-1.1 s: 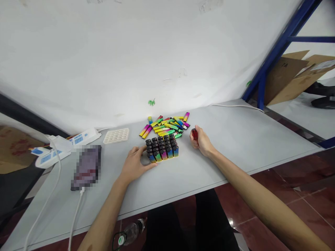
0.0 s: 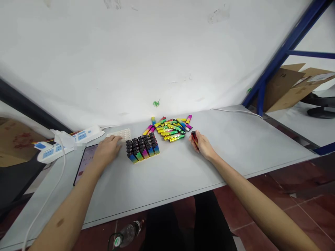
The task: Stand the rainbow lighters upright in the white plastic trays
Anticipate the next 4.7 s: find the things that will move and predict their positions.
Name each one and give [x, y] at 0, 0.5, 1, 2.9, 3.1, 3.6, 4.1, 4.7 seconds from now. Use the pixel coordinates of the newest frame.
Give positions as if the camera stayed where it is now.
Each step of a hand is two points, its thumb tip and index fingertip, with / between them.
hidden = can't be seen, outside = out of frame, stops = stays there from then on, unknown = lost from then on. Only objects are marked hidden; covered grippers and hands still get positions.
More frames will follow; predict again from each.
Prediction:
white tray full of rainbow lighters: [142, 149] [142, 149] [142, 149] [117, 128] stops
white plastic slotted tray: [120, 136] [163, 130] [165, 157] stops
red and yellow lighter: [195, 138] [195, 137] [184, 141] [151, 148] stops
left hand: [122, 145]/[123, 141] [157, 146]/[159, 141] [146, 162]/[138, 155] [116, 135]/[95, 123] [125, 139]/[111, 126] [158, 168]/[148, 143] [159, 169]/[151, 148] [158, 167]/[150, 146]
right hand: [196, 130]/[190, 141] [196, 129]/[191, 136] [181, 142]/[184, 139] [176, 137]/[174, 137] [179, 140]/[179, 140] [187, 140]/[188, 136] unknown

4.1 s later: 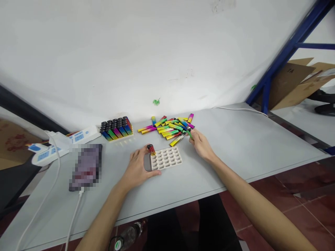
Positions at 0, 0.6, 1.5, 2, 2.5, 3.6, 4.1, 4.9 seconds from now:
green and yellow lighter: [193, 136] [197, 135] [186, 134] [157, 148] [157, 149] [164, 151] stops

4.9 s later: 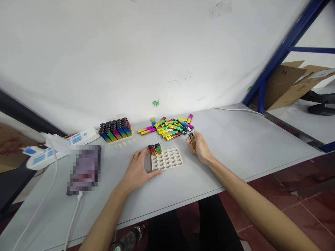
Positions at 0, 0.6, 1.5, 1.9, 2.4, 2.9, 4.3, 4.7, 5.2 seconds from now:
white plastic slotted tray: [167, 159] [174, 166] [172, 161] [172, 161] [172, 161] [172, 161] [172, 161] [172, 161] [170, 159]
orange-gold gradient lighter: [193, 141] [172, 151] [167, 146] stops
green and yellow lighter: hidden hidden [183, 127] [186, 127] [187, 132] [181, 136] [189, 136] [188, 139] [173, 142]
left hand: [160, 170]/[152, 151] [167, 179]/[160, 154] [165, 175]/[158, 153] [164, 173]/[156, 154] [166, 182]/[161, 150] [174, 157]/[169, 154] [172, 156]/[166, 156] [172, 156]/[166, 156] [168, 153]/[162, 154]
right hand: [193, 132]/[189, 145] [173, 150]/[176, 148] [181, 132]/[180, 127] [185, 127]/[186, 126] [179, 131]/[183, 130] [179, 130]/[176, 138] [187, 127]/[187, 141] [186, 130]/[185, 143] [173, 141]/[177, 145]

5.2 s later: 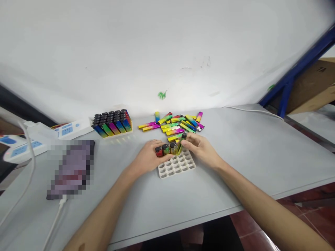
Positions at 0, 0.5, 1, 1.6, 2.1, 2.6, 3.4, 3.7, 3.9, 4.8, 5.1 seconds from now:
blue and yellow lighter: [189, 126] [189, 126] [193, 128] [203, 126] [200, 129] [204, 135] [199, 131] [188, 136] [185, 141] stops
left hand: [173, 156]/[166, 156] [174, 155]/[165, 156] [174, 155]/[168, 152] [173, 156]/[169, 151] [174, 156]/[169, 150] [173, 155]/[169, 151] [173, 155]/[169, 151] stops
right hand: [182, 142]/[185, 147] [178, 148]/[180, 147] [193, 132]/[197, 129] [201, 124]/[204, 123] [199, 123]/[194, 125] [201, 126]/[203, 139] [201, 124]/[194, 131] [188, 136]/[189, 135] [186, 140]/[188, 141] [188, 144]/[189, 139] [189, 144]/[188, 140]

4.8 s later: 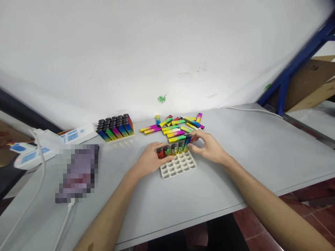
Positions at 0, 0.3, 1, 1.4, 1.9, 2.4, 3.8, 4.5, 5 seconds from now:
red and yellow lighter: hidden hidden [192, 139] [196, 132] [205, 133] [204, 134] [177, 154] [164, 161] [164, 158]
left hand: [175, 156]/[171, 152] [175, 157]/[172, 151] [175, 157]/[171, 151] [175, 157]/[171, 153] [175, 156]/[170, 153] [176, 156]/[171, 152] [168, 179]/[160, 148] [170, 184]/[162, 155] [169, 184]/[162, 156]
right hand: [189, 145]/[189, 140] [190, 145]/[189, 142] [196, 143]/[190, 138] [196, 130]/[197, 132] [207, 120]/[202, 136] [202, 124]/[206, 140] [179, 159]/[180, 151] [167, 156]/[179, 165] [197, 126]/[200, 124]

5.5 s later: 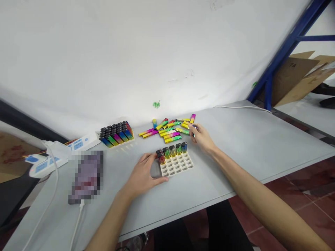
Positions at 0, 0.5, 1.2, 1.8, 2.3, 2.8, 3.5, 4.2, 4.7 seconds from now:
blue and yellow lighter: [194, 130] [194, 131] [194, 132] [194, 131] [200, 130] [168, 156] stops
magenta and yellow lighter: hidden hidden hidden hidden [188, 128] [188, 128] [188, 128] [195, 126] [209, 125]
right hand: [189, 125]/[189, 126] [194, 121]/[193, 136] [193, 123]/[195, 136] [195, 124]/[188, 131] [200, 133]/[200, 127] [171, 159]/[170, 154] [172, 158]/[174, 155] [201, 131]/[200, 127] [207, 119]/[209, 121]

